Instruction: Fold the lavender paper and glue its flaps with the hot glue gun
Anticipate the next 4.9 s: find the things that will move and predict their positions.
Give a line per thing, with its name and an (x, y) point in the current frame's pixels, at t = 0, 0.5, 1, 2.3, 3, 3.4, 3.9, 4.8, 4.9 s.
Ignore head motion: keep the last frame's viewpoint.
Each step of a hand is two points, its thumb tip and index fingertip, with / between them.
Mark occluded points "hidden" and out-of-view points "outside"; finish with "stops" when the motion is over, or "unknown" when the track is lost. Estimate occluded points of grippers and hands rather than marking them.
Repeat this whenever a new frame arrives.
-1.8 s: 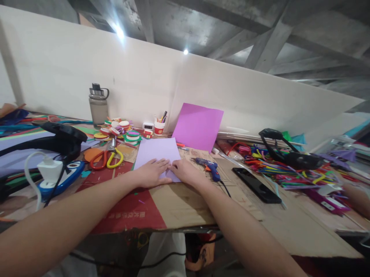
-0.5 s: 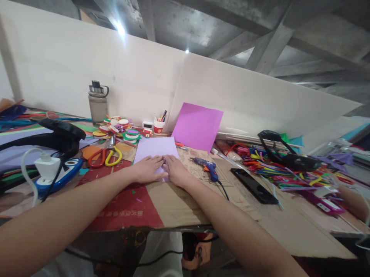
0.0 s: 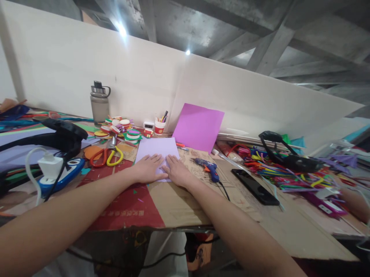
right hand: (166, 171)/(163, 165) (166, 170)/(166, 159) (165, 170)/(166, 159) (166, 166)/(168, 154) (164, 168)/(166, 158) (164, 166)/(166, 158) (166, 171)/(162, 165) (164, 168)/(166, 158) (164, 168)/(166, 158)

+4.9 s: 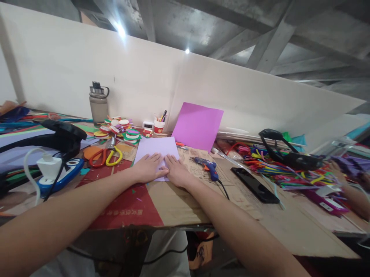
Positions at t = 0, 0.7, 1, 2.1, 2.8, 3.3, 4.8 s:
right hand: (162, 167)/(165, 157) (167, 163)/(169, 152) (165, 167)/(165, 158) (168, 167)/(171, 167) (163, 173)/(164, 167) (161, 186)/(159, 169) (168, 172)/(165, 167)

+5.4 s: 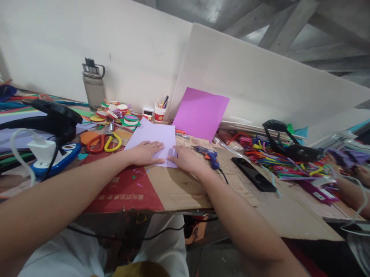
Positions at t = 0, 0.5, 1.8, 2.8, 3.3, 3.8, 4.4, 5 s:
small folded lavender paper: (169, 155) (170, 157) (169, 158) (169, 154) (167, 146) (166, 148) (169, 146) (170, 147)
blue hot glue gun: (209, 155) (209, 155) (209, 155) (209, 155) (205, 153) (206, 144) (195, 130) (192, 141)
left hand: (165, 161)/(166, 147) (165, 160)/(167, 150) (168, 164)/(171, 155) (163, 152)/(166, 154) (165, 146)/(163, 150) (169, 145)/(162, 150) (171, 145)/(168, 150) (170, 144)/(168, 147)
right hand: (169, 157)/(172, 151) (174, 162)/(171, 153) (173, 157)/(172, 156) (176, 146)/(175, 148) (203, 158)/(210, 156) (210, 151)/(208, 151) (193, 140)/(193, 136) (193, 149)/(191, 144)

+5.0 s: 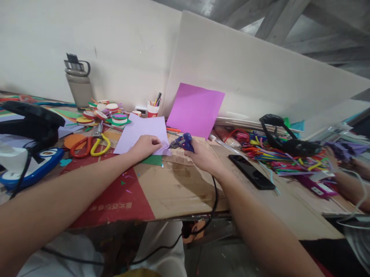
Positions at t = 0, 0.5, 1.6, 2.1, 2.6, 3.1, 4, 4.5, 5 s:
blue hot glue gun: (184, 142) (182, 142) (174, 147) (181, 145) (181, 144) (183, 143) stops
right hand: (187, 150)/(185, 144) (183, 151)/(182, 143) (174, 155)/(174, 147) (183, 152)/(182, 146) (182, 153)/(181, 147) (186, 152)/(184, 147) stops

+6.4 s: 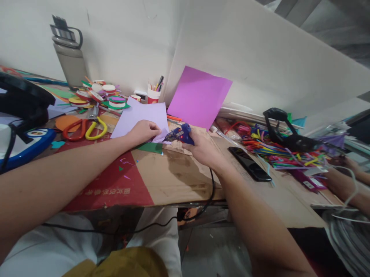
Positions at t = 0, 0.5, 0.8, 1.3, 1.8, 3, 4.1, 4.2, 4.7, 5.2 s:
blue hot glue gun: (182, 133) (180, 133) (178, 134) (177, 134) (185, 134) (184, 132) (192, 132) (191, 132) (202, 130) (208, 135)
left hand: (161, 132)/(158, 137) (161, 133)/(158, 137) (161, 132)/(159, 136) (162, 132)/(159, 136) (161, 132)/(159, 136) (162, 133)/(158, 137) (162, 133)/(159, 138) (162, 134)/(160, 137) (164, 140)/(166, 140) (164, 143)/(166, 143)
right hand: (184, 143)/(183, 137) (182, 142)/(180, 137) (178, 143)/(177, 137) (178, 144)/(176, 137) (187, 143)/(184, 138) (185, 141)/(184, 135) (193, 141)/(194, 141) (192, 141)/(194, 141) (201, 136)/(201, 137) (208, 138)/(208, 139)

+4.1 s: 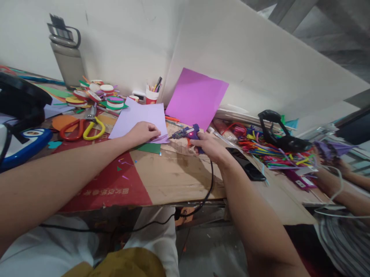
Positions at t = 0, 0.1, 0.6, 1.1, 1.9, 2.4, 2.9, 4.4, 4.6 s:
small folded lavender paper: (161, 137) (161, 137) (158, 137) (157, 140) (163, 144) (156, 142) (158, 142) (161, 138) (161, 137)
blue hot glue gun: (190, 133) (189, 133) (199, 131) (205, 136) (201, 137) stops
left hand: (160, 134)/(157, 139) (160, 135)/(158, 138) (162, 140)/(164, 140) (162, 144)/(164, 144) (164, 155)/(165, 140) (161, 144)/(162, 141) (158, 142)/(160, 140) stops
right hand: (190, 142)/(192, 142) (190, 142)/(192, 142) (198, 137)/(198, 137) (206, 139)/(206, 140) (169, 149)/(164, 141) (192, 127)/(191, 126) (168, 149)/(163, 145) (169, 144)/(163, 135) (167, 138)/(163, 136)

